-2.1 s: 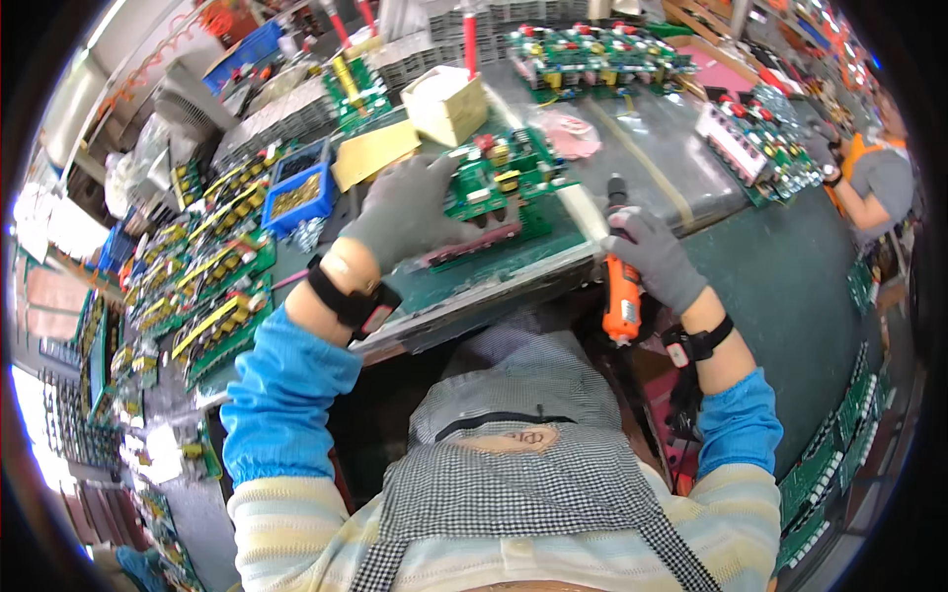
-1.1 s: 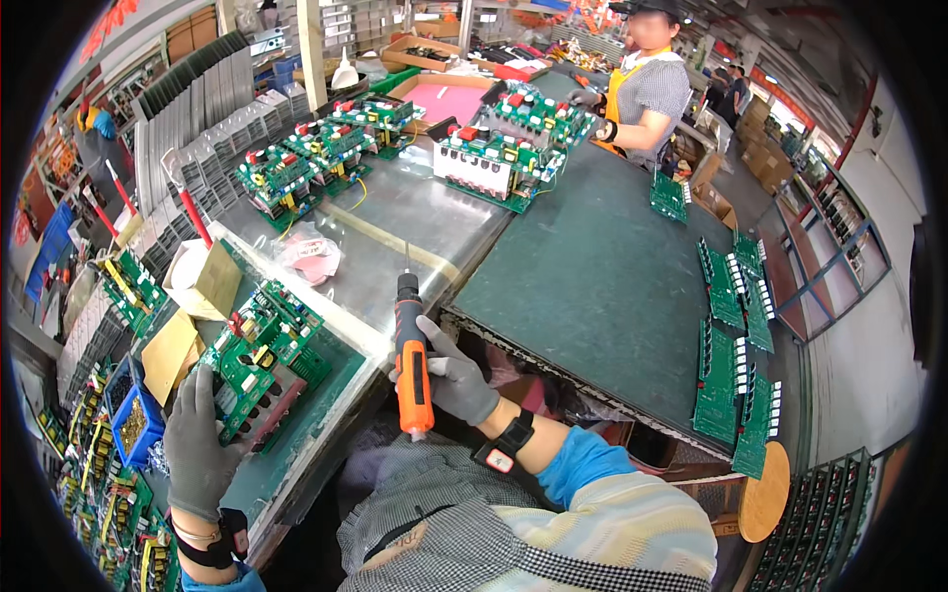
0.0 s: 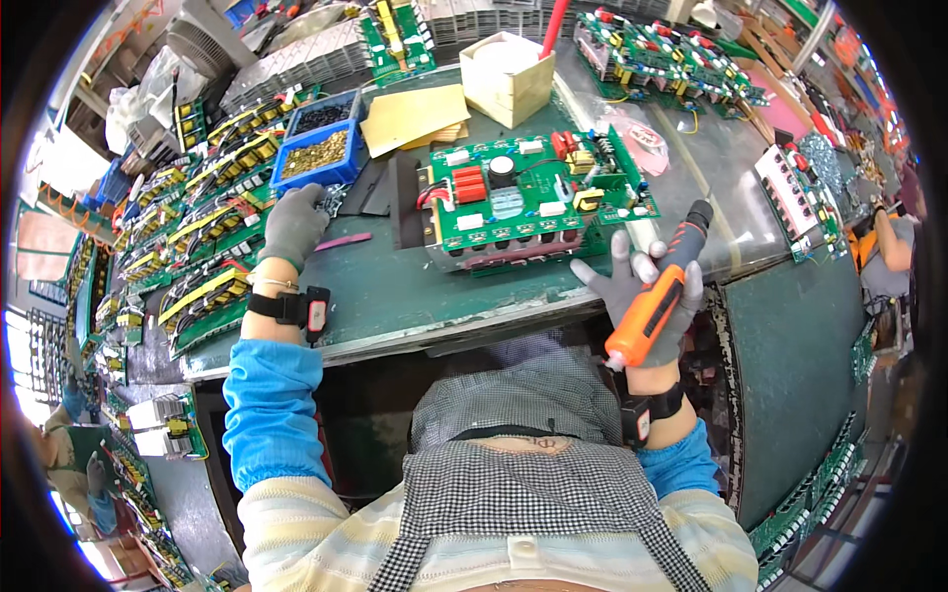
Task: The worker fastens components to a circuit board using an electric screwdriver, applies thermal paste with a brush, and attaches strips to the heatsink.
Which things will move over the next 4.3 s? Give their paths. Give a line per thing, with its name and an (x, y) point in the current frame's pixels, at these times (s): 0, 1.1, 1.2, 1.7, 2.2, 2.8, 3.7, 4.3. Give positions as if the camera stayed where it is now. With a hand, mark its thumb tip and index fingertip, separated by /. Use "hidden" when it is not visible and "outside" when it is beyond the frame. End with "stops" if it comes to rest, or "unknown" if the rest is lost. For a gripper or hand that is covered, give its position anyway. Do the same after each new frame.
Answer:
orange and grey electric screwdriver: (659, 293) (654, 299) (663, 294) (492, 331) (471, 340) (514, 349) (601, 399) (585, 395)
green circuit board with heatsink and red capacitors: (533, 195) (533, 195) (533, 195) (533, 195) (533, 195) (533, 195) (548, 181) (544, 178)
left hand: (321, 213)/(320, 195) (299, 205)/(291, 203) (300, 193)/(299, 194) (281, 205)/(289, 208) (285, 199)/(300, 194) (330, 178)/(357, 181) (507, 232)/(510, 165) (492, 224)/(509, 164)
right hand: (695, 263)/(663, 250) (703, 294)/(632, 239) (719, 285)/(646, 225) (505, 354)/(461, 289) (467, 358)/(439, 308) (515, 378)/(492, 297) (616, 415)/(582, 362) (602, 392)/(561, 364)

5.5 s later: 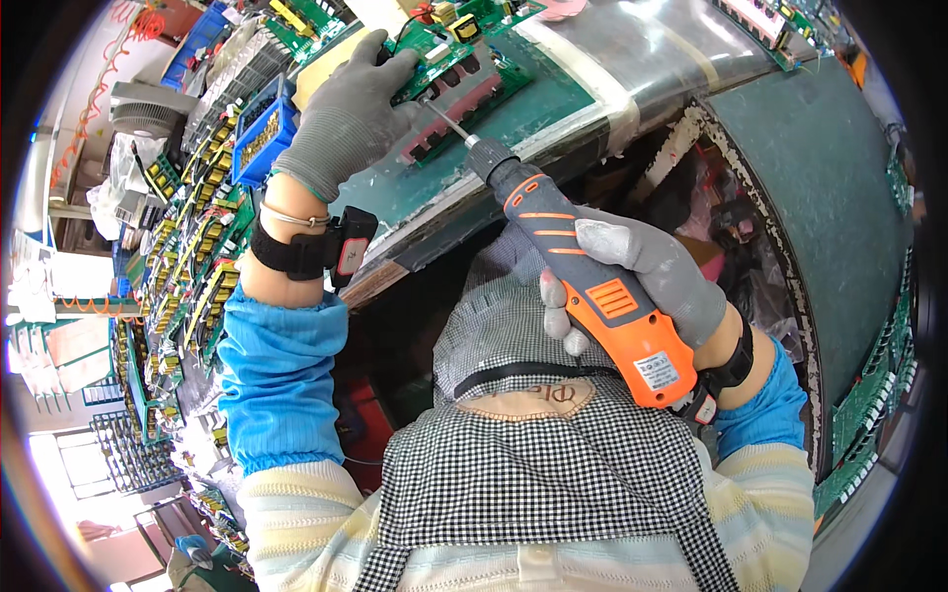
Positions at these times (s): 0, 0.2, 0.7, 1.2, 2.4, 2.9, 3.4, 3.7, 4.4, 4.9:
orange and grey electric screwdriver: (582, 269) (581, 269) (571, 263) (684, 190) (695, 131) (666, 71) (558, 20) (621, 54) (592, 89) (518, 179)
green circuit board with heatsink and red capacitors: (447, 62) (448, 64) (442, 58) (429, 73) (473, 51) (483, 59) (416, 101) (392, 95) (411, 90) (411, 90)
left hand: (409, 105)/(412, 52) (406, 107)/(411, 53) (395, 109)/(401, 57) (298, 169)/(304, 152) (449, 109)/(451, 98) (426, 124)/(429, 98) (413, 188)/(397, 150) (467, 66)/(415, 18) (271, 162)/(269, 168) (246, 167)/(259, 166)
right hand: (586, 231)/(542, 234) (587, 227)/(544, 239) (573, 220)/(531, 239) (706, 185)/(655, 153) (730, 106)/(674, 96) (689, 38)/(645, 25) outside (636, 8)/(594, 25) (628, 75)/(573, 96) (533, 188)/(489, 163)

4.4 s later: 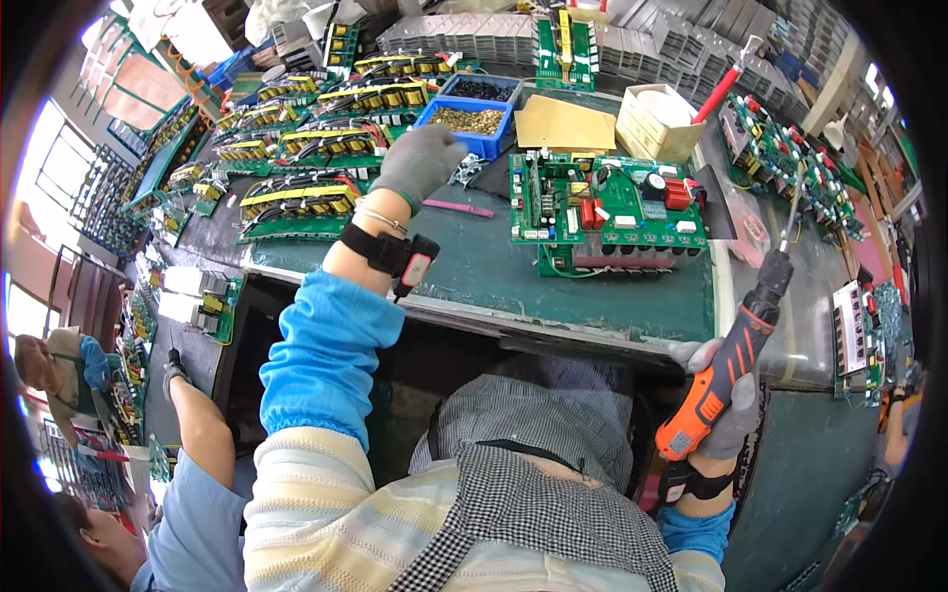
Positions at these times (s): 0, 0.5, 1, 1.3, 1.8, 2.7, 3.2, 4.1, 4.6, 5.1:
orange and grey electric screwdriver: (729, 363) (651, 363) (636, 385) (678, 414) (694, 442) (675, 427) (694, 438) (689, 418) (702, 403) (701, 441)
green circuit board with heatsink and red capacitors: (610, 207) (610, 207) (610, 207) (610, 207) (608, 208) (613, 208) (620, 212) (632, 224) (633, 231) (634, 223)
left hand: (465, 152)/(454, 150) (448, 138)/(457, 147) (517, 164)/(534, 181) (580, 176)/(584, 196) (622, 241)/(663, 192) (620, 233)/(658, 196) (628, 230)/(665, 200) (638, 234)/(669, 198) (638, 239)/(668, 203) (622, 237)/(655, 200)
right hand: (754, 381)/(713, 349) (653, 395)/(628, 336) (604, 405)/(610, 330) (660, 414)/(607, 361) (667, 445)/(651, 386) (652, 419)/(629, 373) (677, 411)/(634, 391) (682, 407)/(623, 411) (694, 407)/(634, 408) (669, 428)/(633, 399)

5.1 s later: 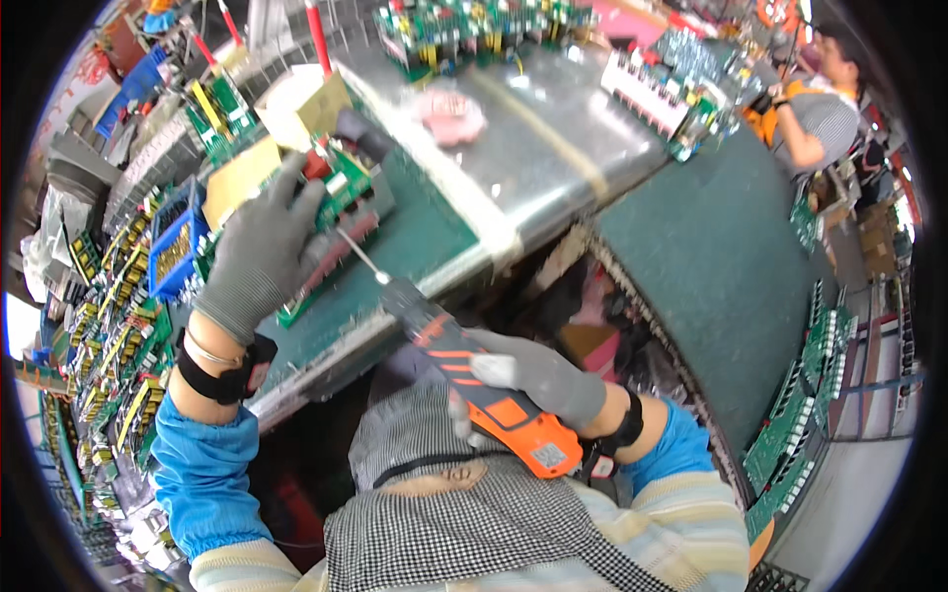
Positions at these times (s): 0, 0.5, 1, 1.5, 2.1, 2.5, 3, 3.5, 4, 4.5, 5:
orange and grey electric screwdriver: (477, 377) (566, 193) (532, 159) stops
green circuit board with heatsink and red capacitors: (318, 215) (296, 219) (296, 236) (307, 234) (320, 231) (581, 157) (644, 140) (630, 119) (664, 112) (685, 87) hidden
green circuit board with white-sided heatsink: (664, 101) (664, 101) (663, 96) (690, 92) (723, 72) (723, 72) (723, 72) (723, 72) (723, 72) hidden hidden
left hand: (315, 238)/(315, 181) (217, 296)/(182, 248) (210, 328)/(232, 313) (226, 328)/(256, 317) (226, 301)/(256, 255) (553, 164)/(586, 157) (657, 185)/(660, 170) (567, 196)/(584, 188) (482, 241)/(504, 228) (312, 277)/(334, 250) (112, 513)/(101, 502)
right hand: (475, 366)/(438, 359) (555, 180)/(554, 158) (661, 92)/(665, 73) (700, 90)/(702, 73) (362, 103)/(369, 122) (642, 57)/(628, 52) (653, 92)/(660, 71) (650, 121)/(655, 97) (683, 113)/(682, 97) (674, 131)/(669, 105) (499, 17)/outside

